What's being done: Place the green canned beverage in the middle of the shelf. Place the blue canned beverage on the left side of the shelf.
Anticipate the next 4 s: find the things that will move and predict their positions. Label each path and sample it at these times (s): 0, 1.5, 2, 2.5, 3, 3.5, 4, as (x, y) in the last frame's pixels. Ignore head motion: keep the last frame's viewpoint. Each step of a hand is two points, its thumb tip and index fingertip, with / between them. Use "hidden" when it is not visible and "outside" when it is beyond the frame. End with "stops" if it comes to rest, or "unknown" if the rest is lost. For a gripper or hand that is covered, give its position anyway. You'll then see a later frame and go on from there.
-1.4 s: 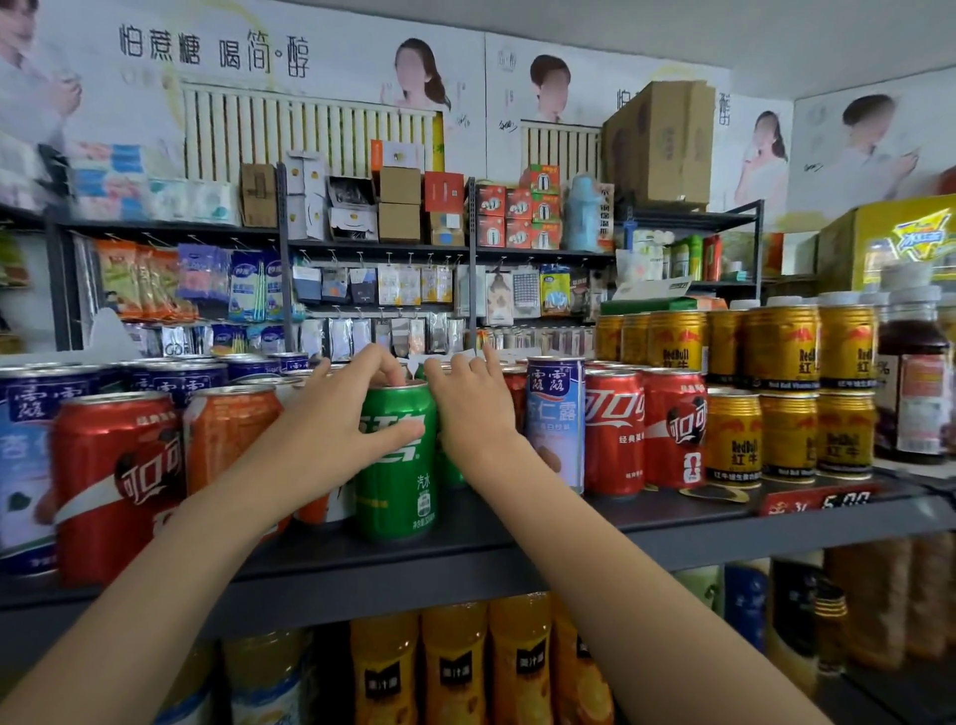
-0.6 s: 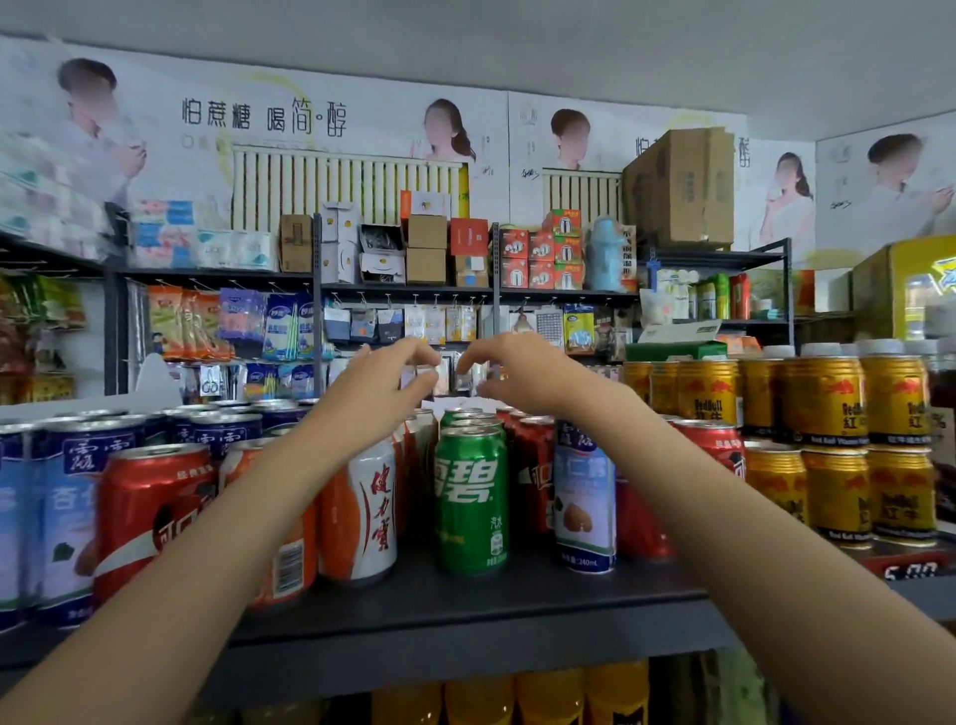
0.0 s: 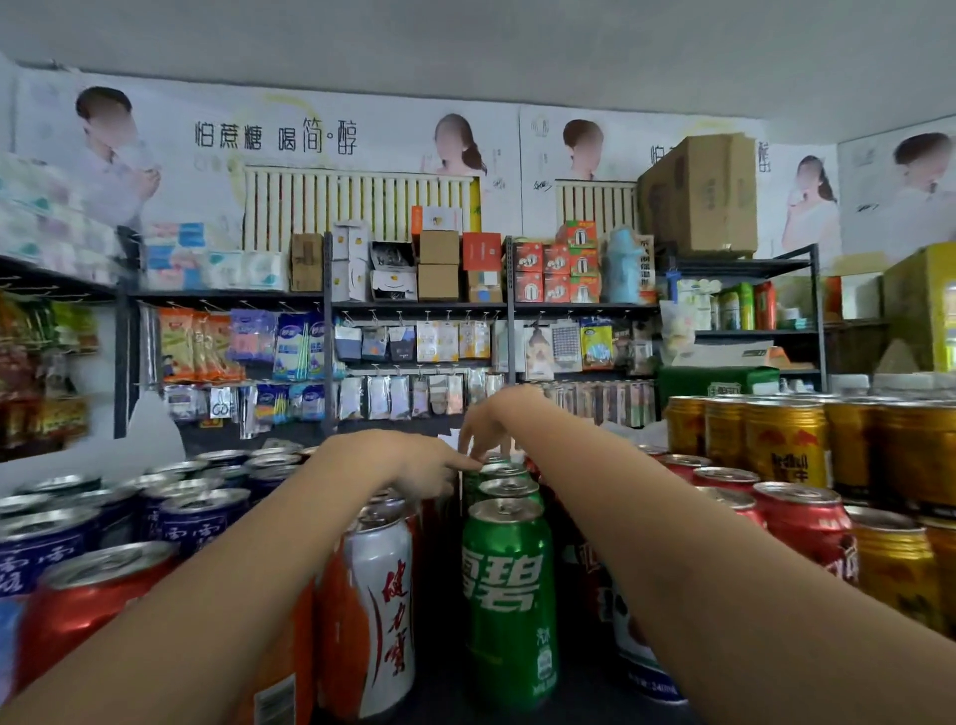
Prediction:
blue almond milk can: (645, 635) (645, 635) (674, 624) (657, 598) outside outside (132, 658)
red Coca-Cola can: (97, 613) (97, 613) (97, 613) (97, 613) (97, 613) outside (539, 542)
left hand: (449, 482)/(481, 459) (519, 576)/(511, 465) (593, 619)/(540, 494) (578, 616)/(524, 482) outside outside (164, 668)/(116, 580)
right hand: (474, 456)/(463, 441) (554, 529)/(534, 468) (603, 559)/(654, 472) (567, 509)/(605, 403) (118, 631)/(191, 515) outside/(26, 616) (469, 511)/(575, 395)

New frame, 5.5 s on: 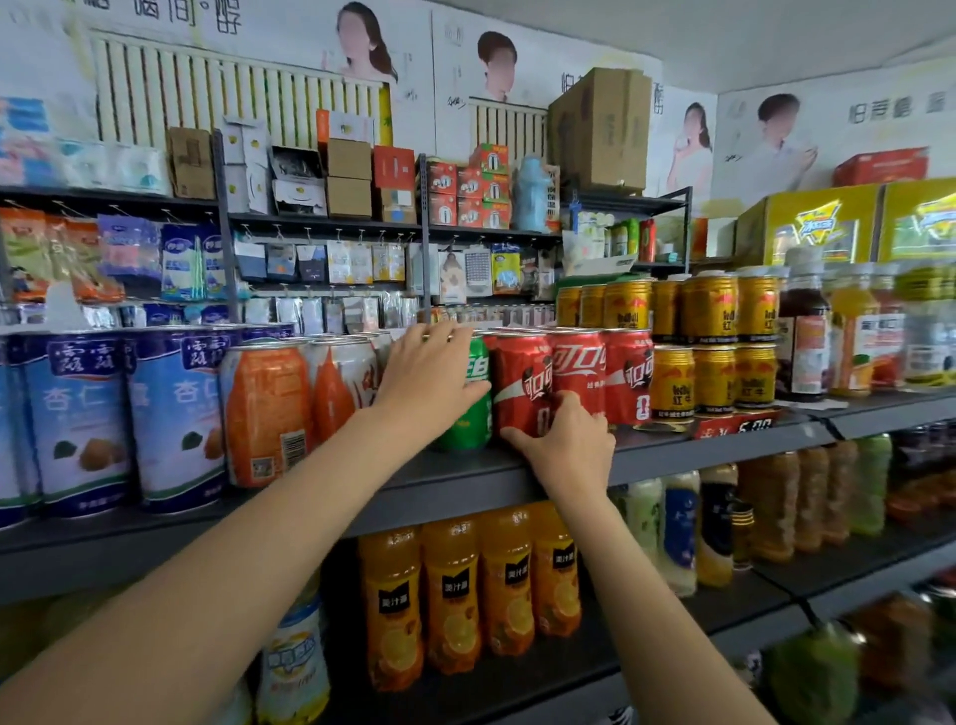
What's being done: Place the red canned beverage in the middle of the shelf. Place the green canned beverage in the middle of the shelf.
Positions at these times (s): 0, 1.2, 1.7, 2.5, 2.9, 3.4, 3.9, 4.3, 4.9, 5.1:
red Coca-Cola can: (521, 387) (511, 360) stops
white and orange Jianlibao can: (345, 392) (345, 392) (348, 400) (377, 407) (379, 410) (379, 410) (370, 410) (346, 416) stops
left hand: (492, 376)/(475, 311) (442, 348)/(447, 299) (283, 359)/(284, 309) (294, 331)/(276, 328) (308, 339)/(309, 340) (343, 341)/(345, 330) (386, 360)/(381, 345) (368, 309)/(346, 312) (359, 337)/(354, 344) (337, 339)/(338, 342)
right hand: (504, 423)/(554, 404) (496, 359)/(537, 347) (339, 401)/(362, 332) (353, 349)/(384, 350) (317, 341)/(334, 334) (351, 339)/(364, 335) (374, 342)/(359, 336) (350, 315)/(355, 316) (347, 335)/(344, 333) (362, 339)/(361, 336)

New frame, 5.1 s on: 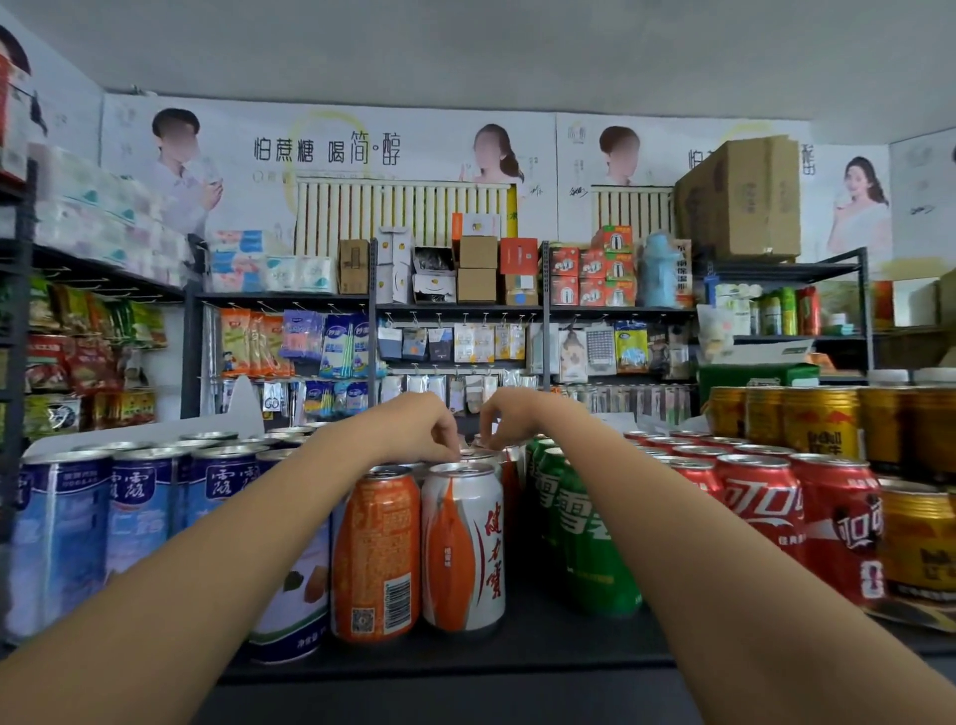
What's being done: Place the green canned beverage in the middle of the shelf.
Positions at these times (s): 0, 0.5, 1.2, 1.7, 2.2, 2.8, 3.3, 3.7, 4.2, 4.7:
white and orange Jianlibao can: (463, 547) (463, 547) (463, 547) (469, 549) (522, 539) stops
left hand: (460, 453)/(460, 455) (461, 454)/(462, 454) (483, 449)/(484, 447) (488, 488)/(485, 463) (529, 488)/(537, 461) (396, 478)/(391, 477) (397, 458)/(401, 463) (398, 461)/(400, 461) stops
right hand: (485, 449)/(483, 444) (490, 450)/(496, 439) (498, 473)/(486, 451) (506, 460)/(493, 432) (520, 511)/(523, 453) (405, 464)/(402, 452) (420, 450)/(415, 446) (434, 449)/(430, 445) (433, 442)/(426, 435) (404, 469)/(404, 456)

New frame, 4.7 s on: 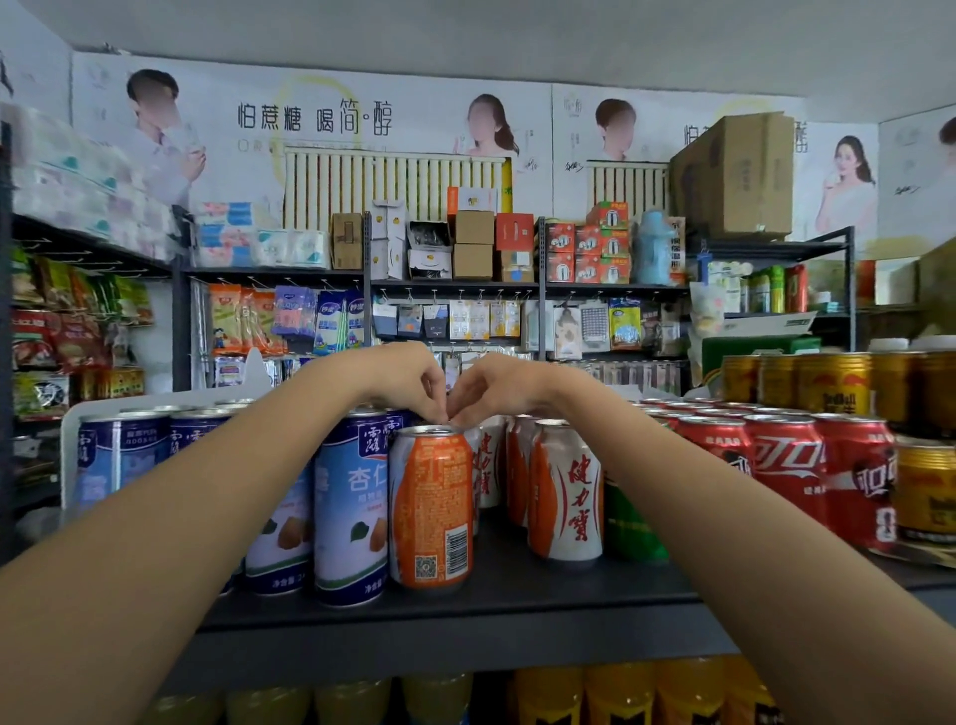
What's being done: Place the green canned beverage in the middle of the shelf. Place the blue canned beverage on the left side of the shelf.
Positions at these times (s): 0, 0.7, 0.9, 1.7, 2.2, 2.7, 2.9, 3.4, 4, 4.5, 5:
white and orange Jianlibao can: (432, 507) (432, 507) (432, 507) (449, 504) (481, 498) (491, 496) stops
left hand: (448, 422)/(448, 422) (455, 404)/(445, 411) (457, 418)/(439, 425) (451, 439)/(458, 434) (459, 430)/(462, 426) (490, 474)/(474, 422) (518, 493)/(491, 382) (519, 523)/(448, 417) (594, 493)/(575, 399) (439, 471)/(430, 400) (348, 411)/(350, 414)
right hand: (446, 430)/(443, 419) (468, 418)/(455, 413) (471, 430)/(469, 419) (467, 453)/(462, 433) (477, 418)/(477, 425) (497, 430)/(492, 419) (568, 416)/(564, 387) (551, 529)/(582, 439) (637, 530)/(674, 438) (521, 467)/(534, 405) (388, 417)/(385, 411)

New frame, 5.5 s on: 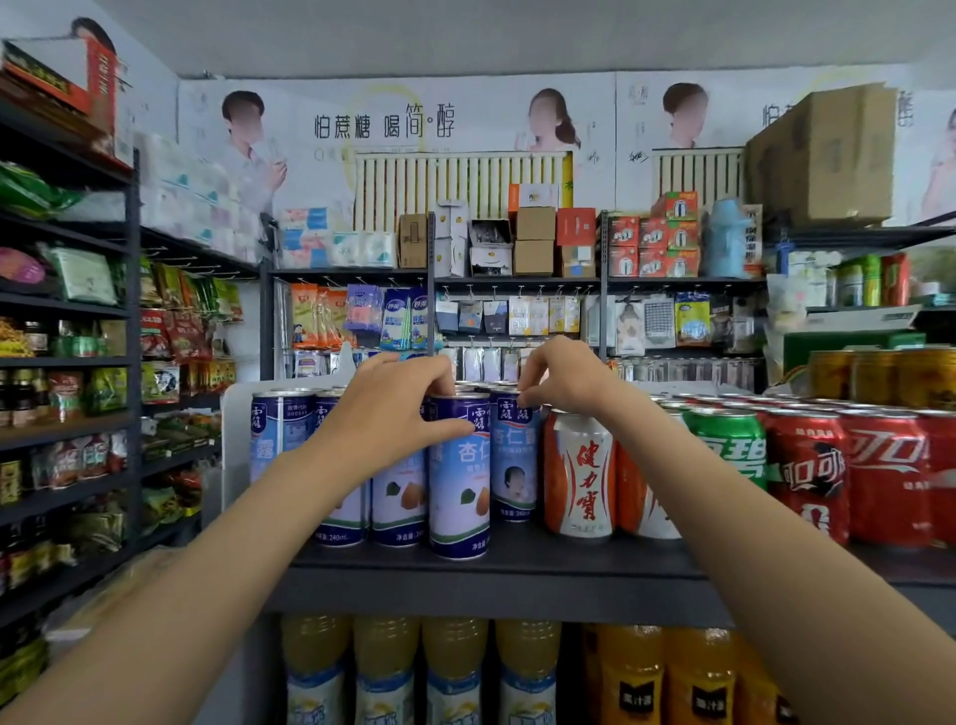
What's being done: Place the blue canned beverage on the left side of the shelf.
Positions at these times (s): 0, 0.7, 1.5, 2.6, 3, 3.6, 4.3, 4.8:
blue almond milk can: (460, 475) (461, 476) (524, 463) (510, 470) stops
blue almond milk can: (399, 481) (399, 481) (401, 469) (463, 467) stops
blue almond milk can: hidden hidden hidden (383, 467) (383, 467) (395, 460) (395, 293) (374, 314)
left hand: (480, 419)/(451, 395) (451, 434)/(453, 403) (405, 402)/(415, 383) (458, 399)/(462, 389) (367, 354)/(385, 349) (351, 410)/(346, 400) (354, 305)/(353, 304) (380, 263)/(383, 268)
right hand: (515, 400)/(518, 398) (487, 384)/(485, 378) (502, 408)/(526, 389) (496, 400)/(509, 396) (440, 369)/(444, 376) (389, 418)/(386, 381) (420, 253)/(462, 220) (398, 336)/(406, 329)

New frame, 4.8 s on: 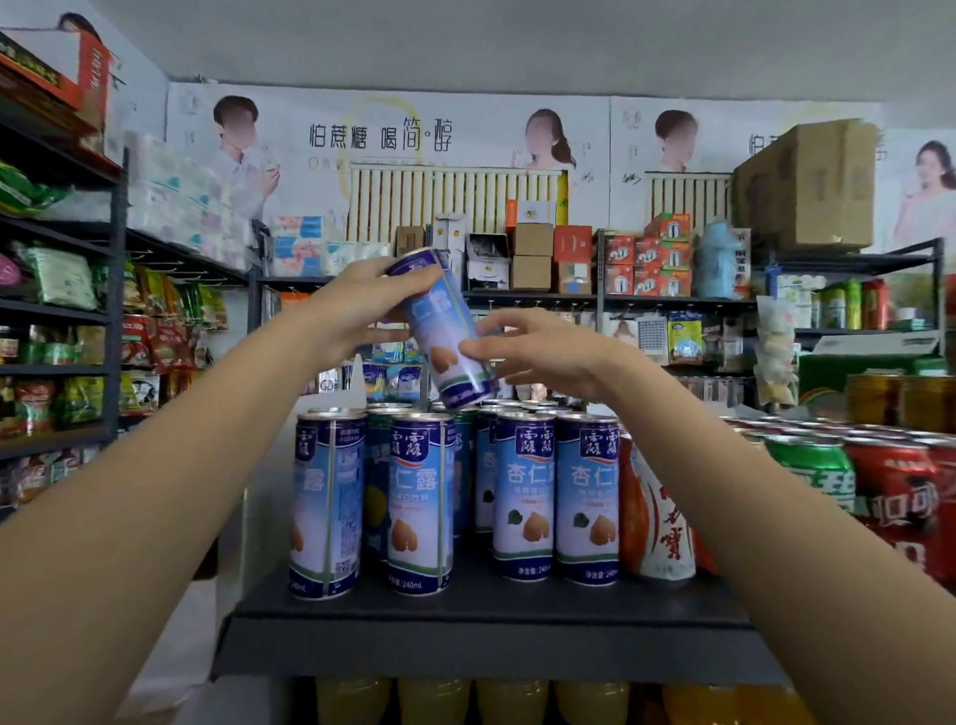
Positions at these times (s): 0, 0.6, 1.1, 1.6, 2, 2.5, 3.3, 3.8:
blue almond milk can: (442, 329) (491, 328) (522, 319) (525, 309) (510, 303) (461, 379) (457, 412) hidden
blue can with yellow fruit print: hidden hidden hidden (446, 400) (416, 323) (380, 314) (339, 313) (339, 344)
left hand: (440, 272)/(436, 278) (468, 279)/(468, 288) (459, 422)/(456, 403) (458, 351)/(438, 344) (401, 266)/(382, 263) (368, 256)/(345, 254) (326, 256)/(300, 254) (338, 289)/(312, 285)
right hand: (459, 353)/(464, 345) (460, 292)/(489, 274) (505, 283)/(534, 271) (512, 271)/(542, 263) (501, 267)/(529, 263) (445, 361)/(463, 332) (382, 361)/(388, 356) (368, 406)/(386, 404)

